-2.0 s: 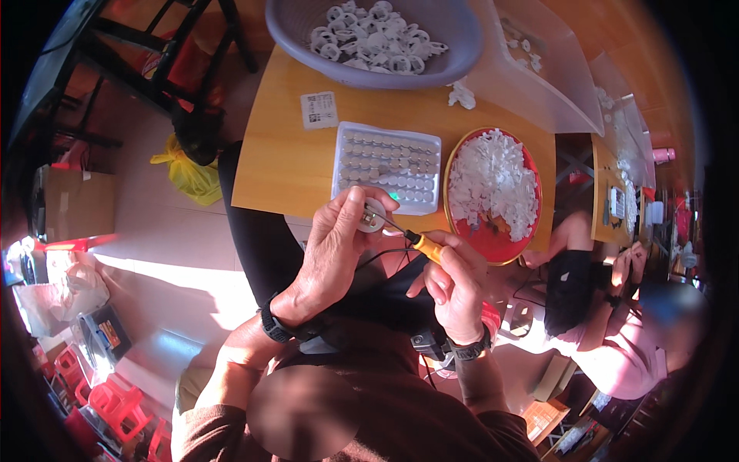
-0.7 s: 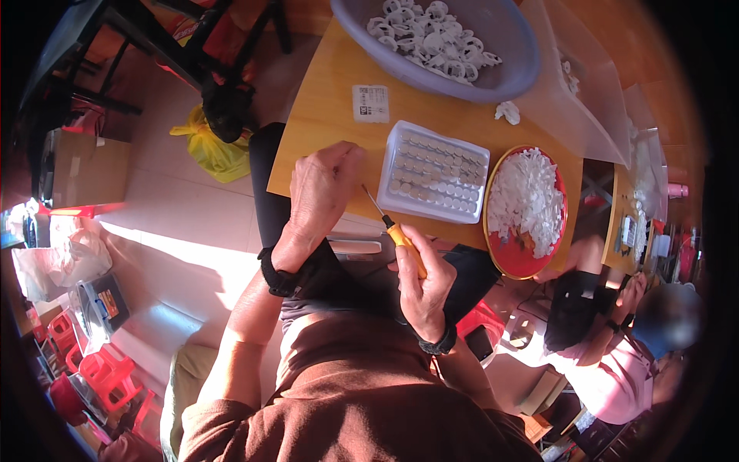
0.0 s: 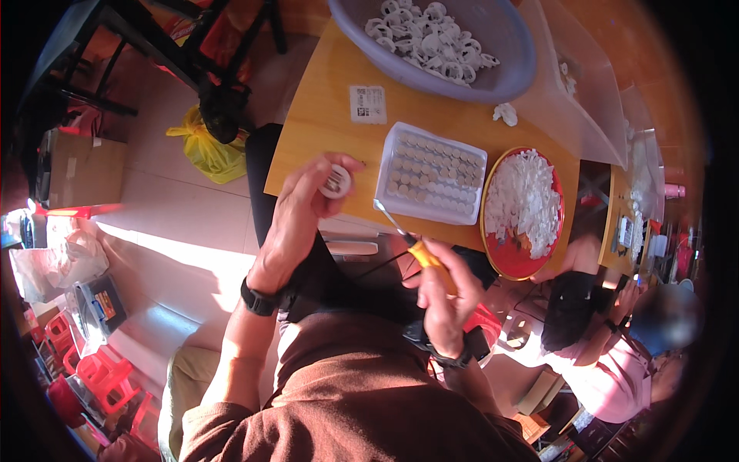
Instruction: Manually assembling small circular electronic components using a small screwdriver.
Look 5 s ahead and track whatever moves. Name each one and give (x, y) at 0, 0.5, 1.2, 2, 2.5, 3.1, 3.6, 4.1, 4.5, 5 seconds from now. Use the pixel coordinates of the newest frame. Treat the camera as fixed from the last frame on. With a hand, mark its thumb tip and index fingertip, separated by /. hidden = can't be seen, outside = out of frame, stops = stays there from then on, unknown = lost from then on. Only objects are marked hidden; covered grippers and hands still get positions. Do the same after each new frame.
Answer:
yellow-handled screwdriver: (420, 252) (503, 298) (505, 303) (478, 302) (467, 305) (464, 300) (458, 297) (458, 295) (462, 284) (472, 292)
round white plastic housing: (335, 181) (424, 259) (442, 263) (439, 262) (438, 260) (436, 257) (428, 246) stops
left hand: (328, 160)/(355, 170) (413, 262)/(444, 232) (441, 272)/(464, 240) (439, 265)/(460, 237) (438, 265)/(459, 238) (436, 262)/(456, 237) (429, 247)/(448, 231) (424, 241)/(444, 230) (419, 238)/(438, 229) (423, 245)/(439, 233)
right hand: (427, 267)/(431, 241) (510, 312)/(515, 286) (512, 317)/(518, 294) (486, 322)/(484, 300) (477, 326)/(473, 306) (471, 320)/(465, 301) (468, 317)/(457, 300) (465, 312)/(454, 298) (469, 298)/(466, 280) (480, 310)/(479, 288)

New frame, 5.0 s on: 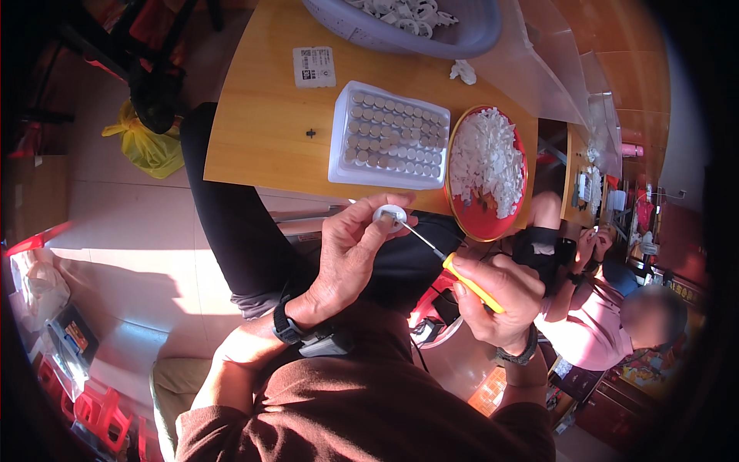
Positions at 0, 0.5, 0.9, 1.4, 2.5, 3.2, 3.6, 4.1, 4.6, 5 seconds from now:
yellow-handled screwdriver: (451, 262) (447, 261) (445, 258) (454, 239) (462, 231) (465, 228) (462, 225) (458, 241) (460, 250) (492, 231)
round white plastic housing: (390, 217) (395, 221) (399, 219) (399, 214) (402, 229) (401, 232) (399, 231) (396, 225) (396, 230) (391, 226)
left hand: (389, 216)/(404, 200) (399, 223)/(409, 202) (399, 224)/(411, 200) (401, 220)/(408, 193) (402, 233)/(413, 211) (405, 237)/(415, 216) (401, 236)/(410, 214) (398, 229)/(410, 209) (387, 223)/(408, 211) (377, 219)/(402, 202)
right hand: (461, 279)/(460, 258) (459, 277)/(454, 258) (457, 273)/(451, 252) (470, 253)/(464, 229) (477, 242)/(467, 225) (480, 235)/(467, 224) (475, 233)/(465, 221) (472, 252)/(467, 233) (475, 260)/(471, 243) (503, 249)/(499, 219)

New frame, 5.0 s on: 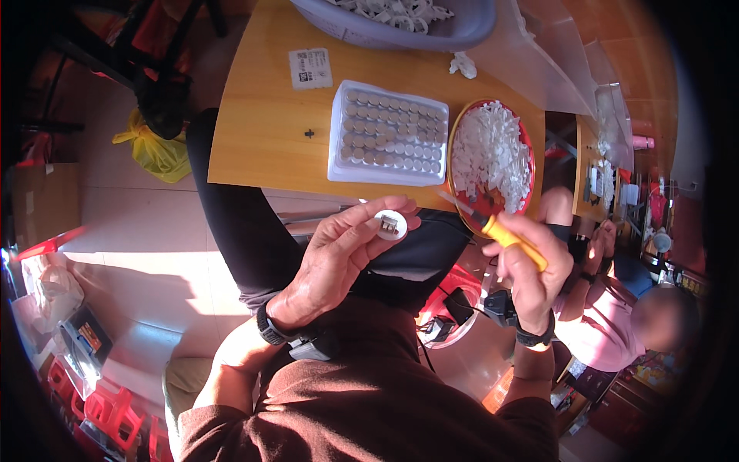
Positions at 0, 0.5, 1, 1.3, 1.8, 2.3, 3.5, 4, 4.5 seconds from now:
yellow-handled screwdriver: (494, 229) (478, 155) (481, 171) (477, 181) stops
round white plastic housing: (390, 225) (258, 201) (260, 194) (267, 189) (235, 198) (249, 193) (346, 213) stops
tiny black switch piece: (309, 134) (309, 134) (309, 134) (309, 134) hidden hidden (347, 212) (339, 208) (339, 210)
left hand: (376, 218)/(402, 201) (250, 195)/(269, 180) (244, 189)/(262, 171) (244, 188)/(261, 168) (212, 198)/(231, 177) (222, 189)/(247, 171) (327, 210)/(350, 190) (323, 206)/(349, 197) (328, 210)/(348, 200)
right hand: (505, 247)/(501, 216) (490, 185)/(490, 150) (482, 197)/(489, 167) (464, 202)/(476, 174) (300, 179)/(303, 128) (301, 163)/(297, 152) (358, 211)/(354, 202) stops

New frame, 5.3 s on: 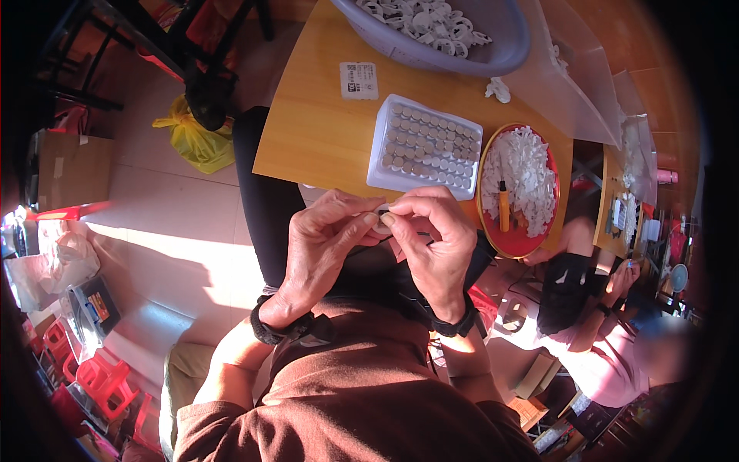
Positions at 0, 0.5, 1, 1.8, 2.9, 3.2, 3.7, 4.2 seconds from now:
round white plastic housing: (383, 219) (381, 226) (384, 228) (384, 230) (423, 270) (439, 264) (455, 259) (476, 238)
tiny black switch piece: (382, 214) (376, 222) (381, 225) (381, 228) (436, 257) (449, 265) (462, 258) (479, 238)
small white plastic cover: hidden hidden hidden hidden hidden hidden (517, 202) (495, 237)
left hand: (371, 219)/(381, 200) (366, 220)/(374, 211) (371, 225)/(380, 214) (374, 230)/(378, 219) (419, 262)/(417, 251) (442, 256)/(440, 242) (456, 242)/(458, 242) (462, 226)/(477, 222)
right hand: (388, 216)/(396, 207) (384, 227)/(392, 214) (387, 225)/(390, 217) (386, 227)/(392, 224) (434, 268)/(434, 261) (493, 226)/(502, 214) (516, 205)/(523, 197) (506, 237)/(504, 227)

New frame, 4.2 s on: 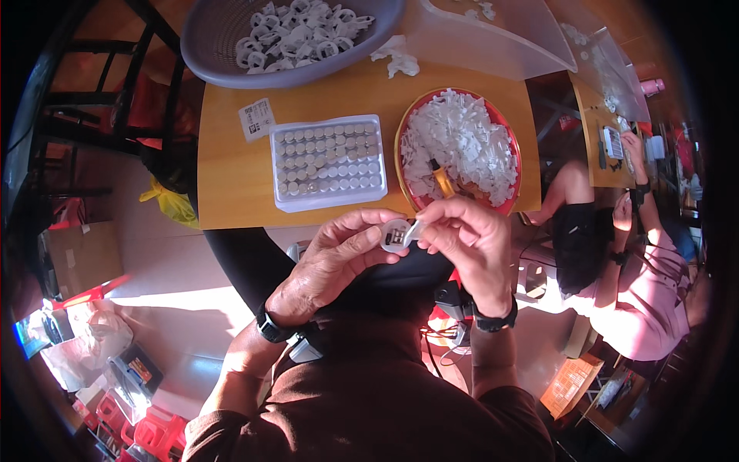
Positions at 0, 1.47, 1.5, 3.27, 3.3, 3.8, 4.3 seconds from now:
small white plastic cover: (412, 231) (390, 239) (390, 239) (391, 239) (391, 239) (405, 231) (404, 237)
right hand: (427, 227)/(423, 216) (403, 237)/(408, 235) (403, 237)/(407, 233) (401, 237)/(407, 229) (402, 236)/(407, 229) (422, 232)/(418, 215) (395, 247)/(401, 223)

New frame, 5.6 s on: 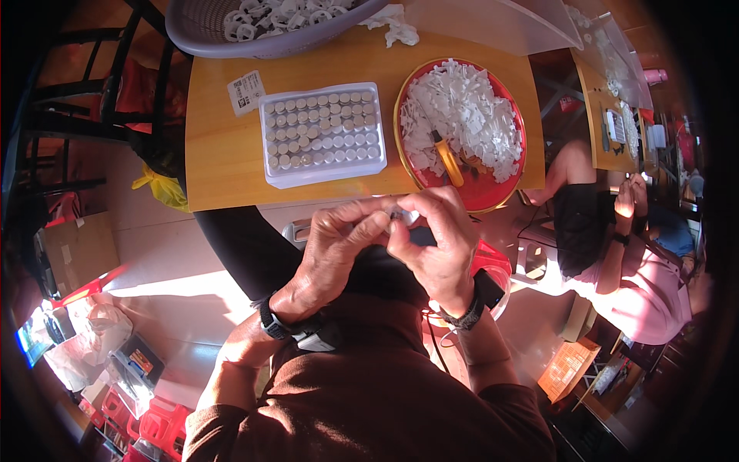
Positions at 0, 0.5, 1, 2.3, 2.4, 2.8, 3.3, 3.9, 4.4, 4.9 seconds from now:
round white plastic housing: (400, 216) (394, 219) (395, 221) (396, 217) (397, 218) (392, 222) (390, 224) (385, 211) (397, 190) hidden
small white plastic cover: (410, 216) (413, 213) (399, 214) (397, 216) (398, 216) (393, 221) (390, 224) (385, 210) (397, 190) hidden
left hand: (383, 217)/(397, 204) (372, 213)/(393, 199) (376, 214)/(398, 200) (386, 219)/(400, 208) (386, 219)/(399, 209) (385, 223)/(389, 208) (382, 221)/(387, 214) (384, 217)/(381, 203) (372, 229)/(370, 189) (337, 235)/(344, 214)
right hand: (397, 219)/(405, 199) (410, 221)/(410, 199) (409, 223)/(407, 217) (398, 221)/(407, 206) (396, 223)/(409, 205) (399, 225)/(403, 218) (397, 223)/(404, 216) (397, 215)/(401, 209) (415, 187)/(421, 179) (526, 22)/(520, 17)

